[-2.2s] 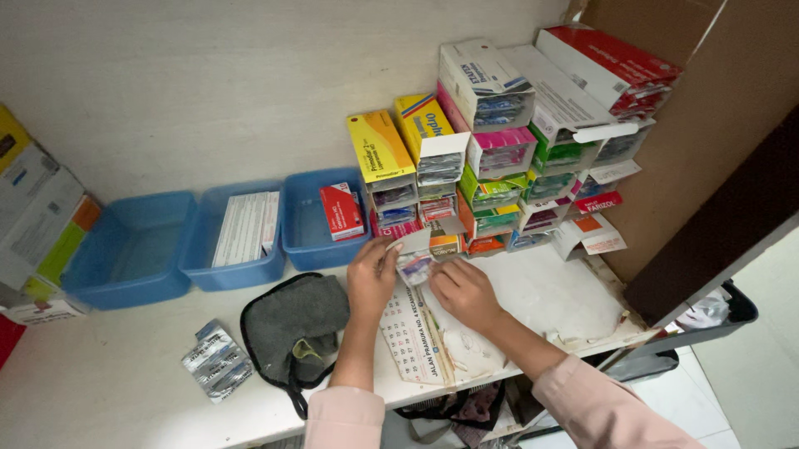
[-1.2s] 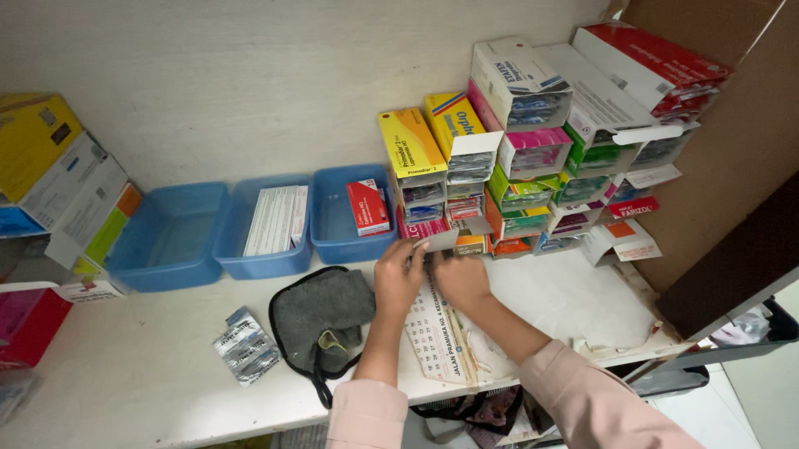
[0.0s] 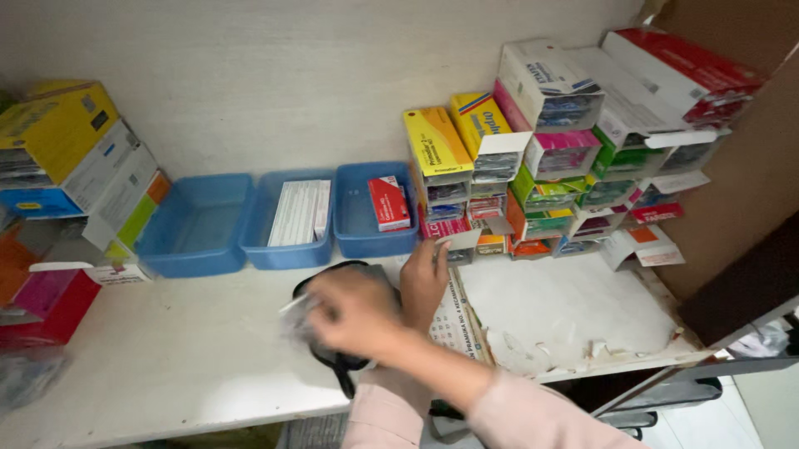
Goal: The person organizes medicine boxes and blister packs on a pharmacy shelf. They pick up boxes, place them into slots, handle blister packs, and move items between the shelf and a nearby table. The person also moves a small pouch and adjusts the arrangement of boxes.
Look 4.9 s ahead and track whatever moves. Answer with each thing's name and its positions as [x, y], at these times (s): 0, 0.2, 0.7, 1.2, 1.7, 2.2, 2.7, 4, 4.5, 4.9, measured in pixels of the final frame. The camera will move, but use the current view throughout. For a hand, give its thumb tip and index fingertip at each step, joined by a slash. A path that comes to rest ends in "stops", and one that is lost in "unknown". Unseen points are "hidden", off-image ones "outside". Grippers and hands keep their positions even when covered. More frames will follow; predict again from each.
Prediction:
pink Calcifar medicine box: [452, 234] [430, 230] [448, 235] [446, 233] [449, 236] [447, 234] [445, 240] [448, 234] stops
bunch of silver blister packs: [300, 318] [457, 247] [532, 323] [465, 274] [456, 264] [452, 264] [452, 279] [452, 265] stops
left hand: [448, 236]/[440, 230] [445, 251]/[441, 235] [444, 238]/[436, 236] [443, 235]/[437, 233] [445, 240]/[423, 231] [437, 247]/[429, 246] [439, 252]/[437, 255] [448, 244]/[441, 239] stops
right hand: [316, 308]/[313, 291] [473, 253]/[476, 224] [546, 356]/[518, 314] [463, 299]/[472, 273] [442, 270]/[466, 267] [438, 258]/[457, 261] [461, 262]/[455, 268] [459, 257]/[451, 255] [457, 246]/[453, 245] [452, 240]/[451, 238]

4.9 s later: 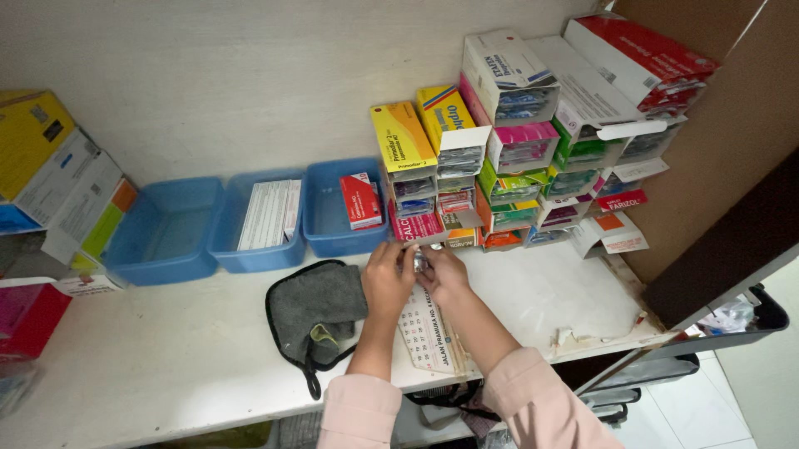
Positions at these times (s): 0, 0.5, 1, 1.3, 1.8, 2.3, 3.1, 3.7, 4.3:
red and white cetirizine box: [361, 201] [361, 201] [361, 201] [361, 201] [361, 201] [361, 201] [361, 201] [354, 191] [228, 302]
left hand: [414, 242]/[407, 240] [415, 241]/[406, 240] [417, 242]/[406, 241] [417, 244]/[408, 243] [415, 242]/[406, 248] [416, 244]/[408, 241] [279, 302]/[262, 311] [250, 306]/[212, 290] [238, 300]/[240, 285]
right hand: [420, 236]/[419, 233] [422, 242]/[418, 238] [422, 240]/[418, 238] [420, 235]/[418, 229] [418, 245]/[414, 243] [419, 234]/[419, 232] [335, 205]/[341, 194] [341, 209]/[354, 167] [254, 338]/[231, 267]

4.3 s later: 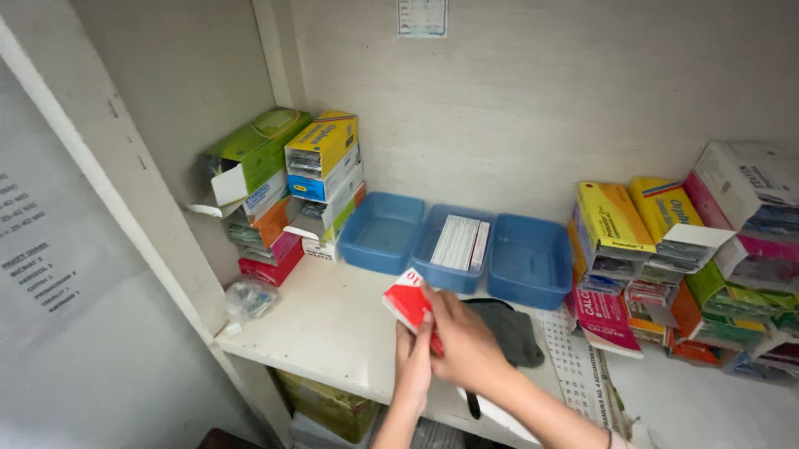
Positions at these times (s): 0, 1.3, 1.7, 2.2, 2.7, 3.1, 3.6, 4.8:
red and white cetirizine box: [413, 309] [435, 331] [490, 315] [493, 312] [486, 311] [484, 313] [467, 323] [467, 329]
white medicine box with pink end and blue stripe: [456, 242] [456, 242] [460, 233] [461, 220] [361, 164] [298, 141] [239, 101] [258, 104]
left hand: [424, 311]/[419, 299] [289, 208]/[209, 206] [466, 259]/[449, 245] [481, 221]/[447, 203] [293, 167]/[342, 163] [252, 156]/[270, 157] [256, 88]/[176, 83] [254, 122]/[241, 78]
right hand: [425, 349]/[428, 282] [445, 347]/[459, 311] [495, 327]/[516, 308] [497, 324]/[519, 306] [491, 325]/[511, 303] [487, 320]/[505, 298] [472, 322]/[486, 299] [470, 335]/[488, 312]

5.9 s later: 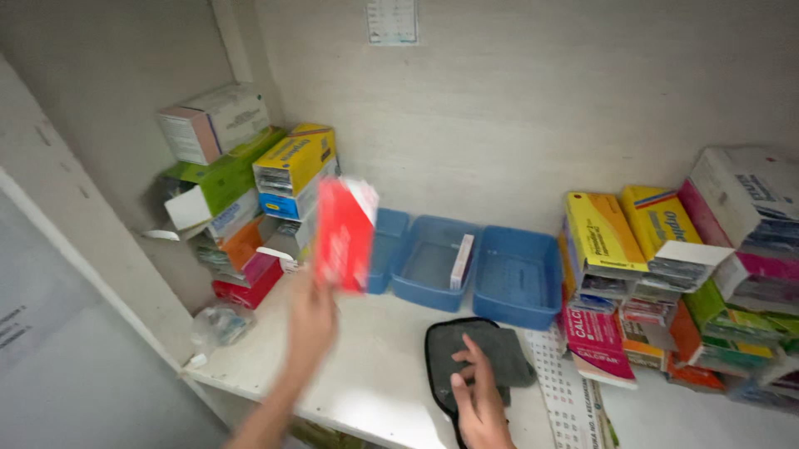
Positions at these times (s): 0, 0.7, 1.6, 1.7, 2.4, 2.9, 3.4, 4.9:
red and white cetirizine box: [345, 234] [290, 138] [272, 138] [272, 138] [272, 138] [275, 129] [280, 128] [288, 119]
small red and white medicine box: hidden [314, 146] [384, 228] [382, 229] [351, 170] [290, 137] [295, 137] [307, 132]
left hand: [328, 273]/[325, 253] [260, 102]/[202, 101] [394, 225]/[396, 208] [392, 230]/[399, 204] [376, 179]/[355, 145] [290, 159]/[247, 121] [299, 153]/[256, 128] [285, 144]/[282, 122]
right hand: [452, 372]/[465, 333] [449, 356]/[460, 340] [450, 354]/[459, 342] [449, 352]/[457, 338] [439, 356]/[451, 332] [439, 368]/[448, 345] [438, 370]/[447, 345] [443, 385]/[450, 360]

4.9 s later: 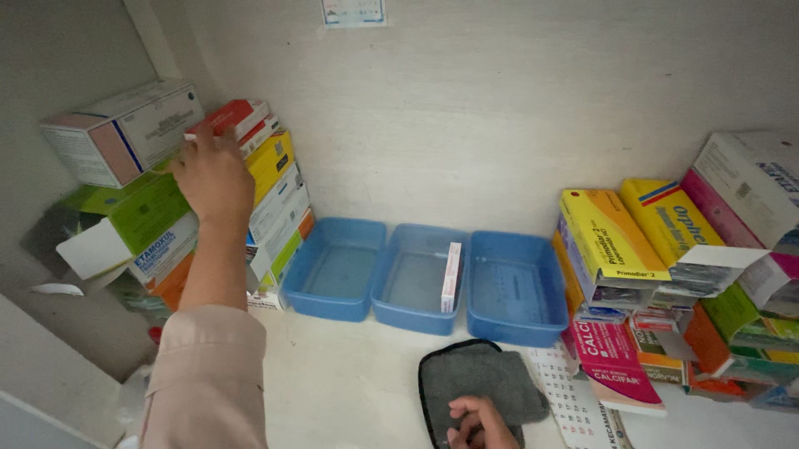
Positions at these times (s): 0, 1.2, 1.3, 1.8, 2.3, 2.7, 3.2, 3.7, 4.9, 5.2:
slim red and white medicine box: [451, 277] [451, 277] [452, 275] [396, 201] [210, 115] [218, 110] [229, 108] [234, 108] [220, 100] [220, 100]
gray cloth pouch with black trim: [481, 387] [481, 387] [481, 387] [481, 387] [481, 387] [481, 387] [481, 387] [481, 387] [477, 404] outside
left hand: [233, 151]/[226, 124] [459, 282]/[445, 275] [463, 280]/[444, 273] [386, 213]/[380, 204] [200, 110]/[187, 112] [230, 129]/[181, 115] [239, 142]/[185, 116] [242, 135]/[181, 104] outside/[394, 433] outside
right hand: [447, 421]/[452, 390] [454, 418]/[456, 395] [450, 416]/[452, 392] [443, 410]/[448, 382] [438, 412]/[445, 383] [437, 411]/[444, 381] [442, 414]/[448, 385] [443, 421]/[450, 392] [437, 430]/[464, 385] outside

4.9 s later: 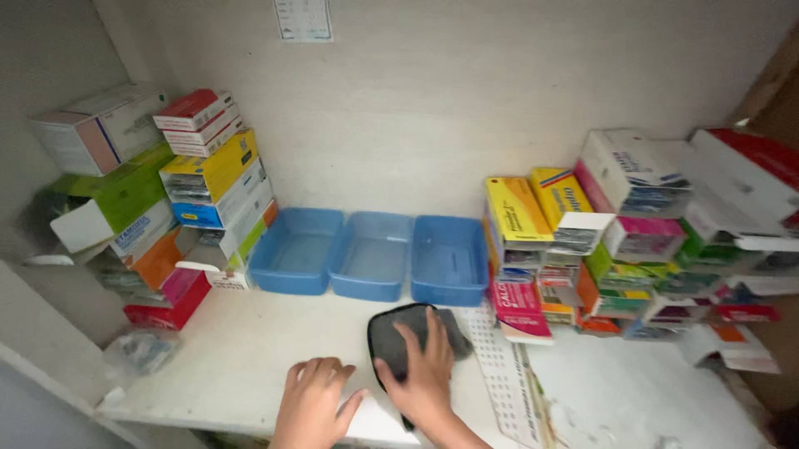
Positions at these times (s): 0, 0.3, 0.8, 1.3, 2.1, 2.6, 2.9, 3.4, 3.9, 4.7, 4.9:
gray cloth pouch with black trim: [413, 343] [383, 417] [624, 394] [657, 386] [664, 386] [681, 380] [612, 381] [454, 356] stops
left hand: [358, 389]/[347, 367] [328, 424]/[318, 398] outside/[459, 386] outside/[480, 391] [528, 448]/[499, 408] outside outside outside outside outside outside
right hand: [380, 361]/[400, 325] outside/[362, 432] [650, 431]/[635, 389] [690, 426]/[669, 384] [719, 437]/[697, 392] [750, 435]/[742, 399] outside/[693, 443] outside outside outside outside

